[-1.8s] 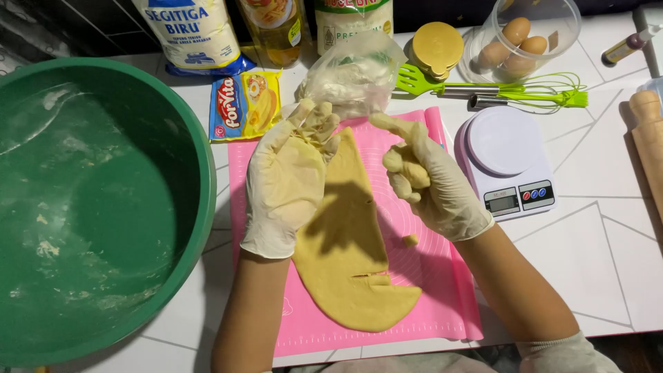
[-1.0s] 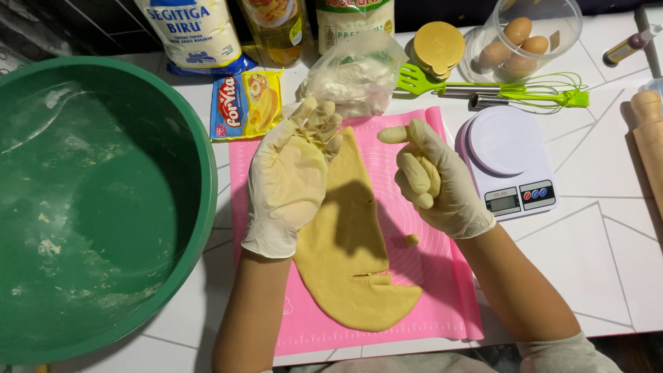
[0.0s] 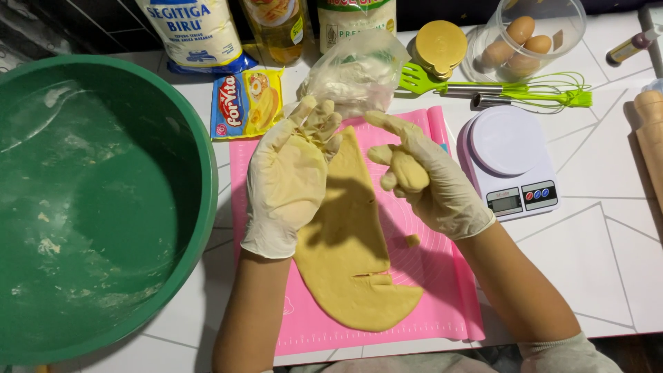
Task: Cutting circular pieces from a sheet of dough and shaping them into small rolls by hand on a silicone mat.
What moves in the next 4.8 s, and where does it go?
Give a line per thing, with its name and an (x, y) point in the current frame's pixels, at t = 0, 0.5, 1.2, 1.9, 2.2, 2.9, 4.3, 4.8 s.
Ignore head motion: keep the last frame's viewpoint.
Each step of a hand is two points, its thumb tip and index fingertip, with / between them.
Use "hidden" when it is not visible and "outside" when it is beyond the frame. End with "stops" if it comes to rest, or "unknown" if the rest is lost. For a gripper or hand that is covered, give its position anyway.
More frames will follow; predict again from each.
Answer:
ball of yellow dough: (409, 172) (419, 173) (422, 158) (428, 169) (427, 165) (431, 183) (419, 171) (417, 167)
left hand: (290, 124)/(315, 99) (291, 125)/(315, 99) (287, 124)/(311, 98) (288, 124)/(312, 98) (288, 124)/(313, 98) (287, 123)/(312, 96) (302, 126)/(328, 98) (352, 143)/(363, 121)
right hand: (404, 129)/(376, 119) (418, 129)/(391, 143) (444, 115)/(388, 125) (428, 117)/(393, 129) (431, 115)/(388, 131) (432, 125)/(379, 138) (415, 118)/(381, 117) (430, 118)/(401, 147)

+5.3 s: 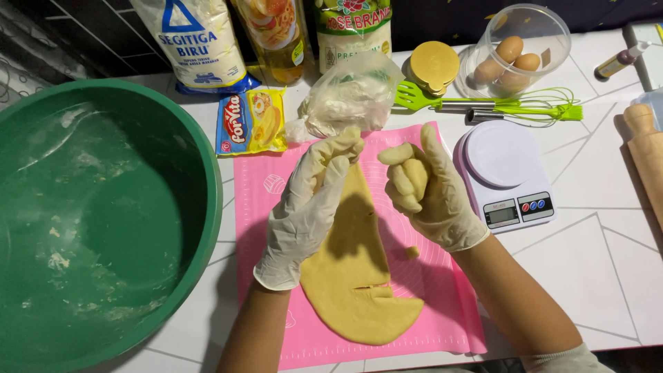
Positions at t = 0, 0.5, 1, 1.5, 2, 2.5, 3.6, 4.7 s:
ball of yellow dough: (413, 178) (407, 183) (390, 173) (423, 182) (413, 171) (402, 165) (379, 182) (327, 178)
left hand: (347, 161)/(353, 139) (343, 162)/(348, 137) (339, 158)/(344, 136) (329, 148)/(336, 126) (333, 148)/(340, 127) (334, 149)/(341, 129) (387, 157)/(387, 153) (270, 134)/(315, 141)
right hand: (430, 128)/(381, 156) (392, 152)/(378, 131) (400, 138)/(361, 129) (429, 127)/(420, 179) (414, 135)/(394, 126) (382, 174)/(386, 110) (360, 198)/(374, 125) (360, 194)/(364, 156)

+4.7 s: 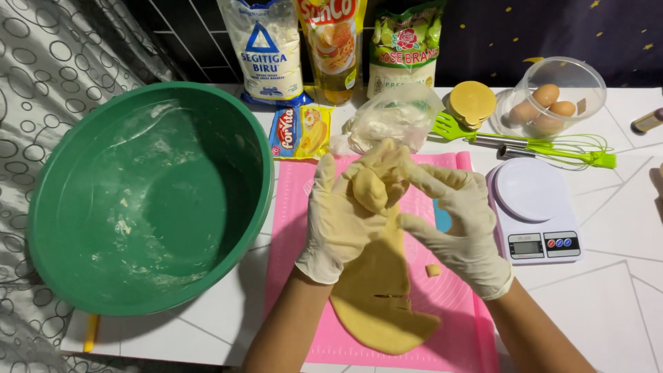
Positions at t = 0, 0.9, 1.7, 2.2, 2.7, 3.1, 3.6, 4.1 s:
ball of yellow dough: (369, 189) (345, 227) (364, 233) (358, 239) (352, 228) (357, 239) (359, 240) (364, 238)
left hand: (325, 145)/(364, 155) (341, 165)/(361, 165) (327, 181)/(371, 188) (323, 179)/(385, 188) (308, 191)/(376, 170) (321, 179)/(379, 189) (342, 189)/(400, 187) (331, 196)/(391, 189)
right hand: (396, 208)/(403, 175) (376, 279)/(368, 227) (364, 299)/(356, 254) (375, 302)/(364, 246) (360, 302)/(359, 249) (383, 290)/(376, 246) (368, 295)/(376, 237) (365, 299)/(366, 239)

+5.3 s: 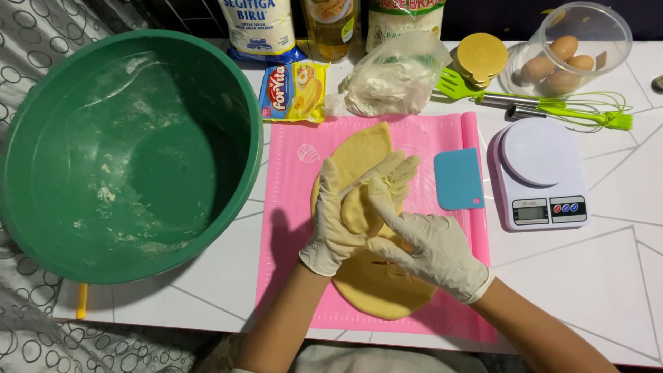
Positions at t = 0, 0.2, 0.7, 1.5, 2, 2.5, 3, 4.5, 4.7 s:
ball of yellow dough: (359, 210) (360, 211) (363, 209) (355, 208) (380, 199) (381, 180) stops
left hand: (320, 146)/(385, 138) (323, 140)/(381, 134) (321, 153)/(380, 149) (356, 192)/(350, 159) (371, 180)/(380, 158) (366, 162)/(370, 168) (390, 182)/(388, 168) (379, 174)/(379, 167) (392, 188)/(379, 171)
right hand: (372, 257)/(372, 211) (375, 251)/(376, 210) (364, 257)/(356, 203) (371, 254)/(370, 207) (374, 198)/(377, 196) (383, 180)/(387, 176) (384, 175)/(384, 168) (380, 173)/(381, 159) (395, 171)/(393, 162)

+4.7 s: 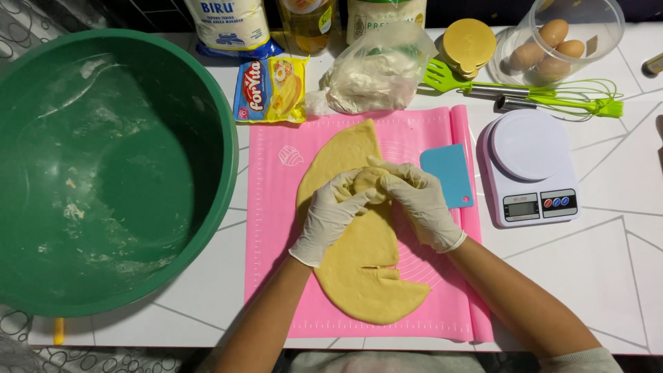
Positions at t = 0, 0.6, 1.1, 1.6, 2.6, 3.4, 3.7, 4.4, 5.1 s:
ball of yellow dough: (370, 184) (371, 183) (369, 182) (368, 188) (366, 190) (369, 197) (375, 200) (377, 193) (373, 194)
left hand: (381, 192)/(367, 173) (370, 191)/(361, 175) (381, 190)/(369, 171) (376, 196)/(375, 177) (373, 193)/(367, 174) (368, 189)/(369, 183) (375, 196)/(374, 188) (383, 197)/(377, 179) (378, 193)/(375, 180)
right hand: (383, 174)/(381, 163) (372, 184)/(376, 161) (374, 186)/(376, 152) (376, 188)/(376, 162) (368, 186)/(372, 162) (367, 193)/(364, 170) (376, 188)/(373, 172) (387, 177)/(384, 168) (386, 180)/(383, 165)

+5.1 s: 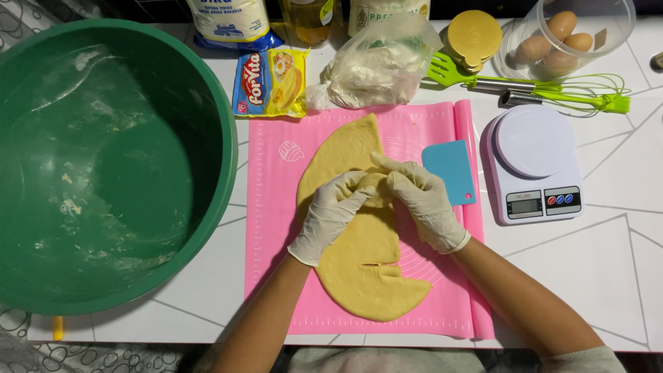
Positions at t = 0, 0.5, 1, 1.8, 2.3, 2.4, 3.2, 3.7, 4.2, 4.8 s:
left hand: (380, 189)/(377, 176) (371, 194)/(372, 184) (385, 198)/(382, 175) (381, 196)/(377, 173) (369, 180)/(364, 172) (374, 181)/(371, 171) (384, 194)/(377, 181) (380, 197)/(371, 182) (380, 183)/(375, 167) (381, 189)/(375, 176)
right hand: (389, 176)/(386, 161) (380, 189)/(381, 164) (381, 171)/(377, 161) (381, 181)/(375, 157) (379, 186)/(377, 153) (376, 186)/(375, 157) (370, 180)/(372, 161) (377, 187)/(379, 185) (377, 177)/(379, 161) (367, 192)/(374, 158)

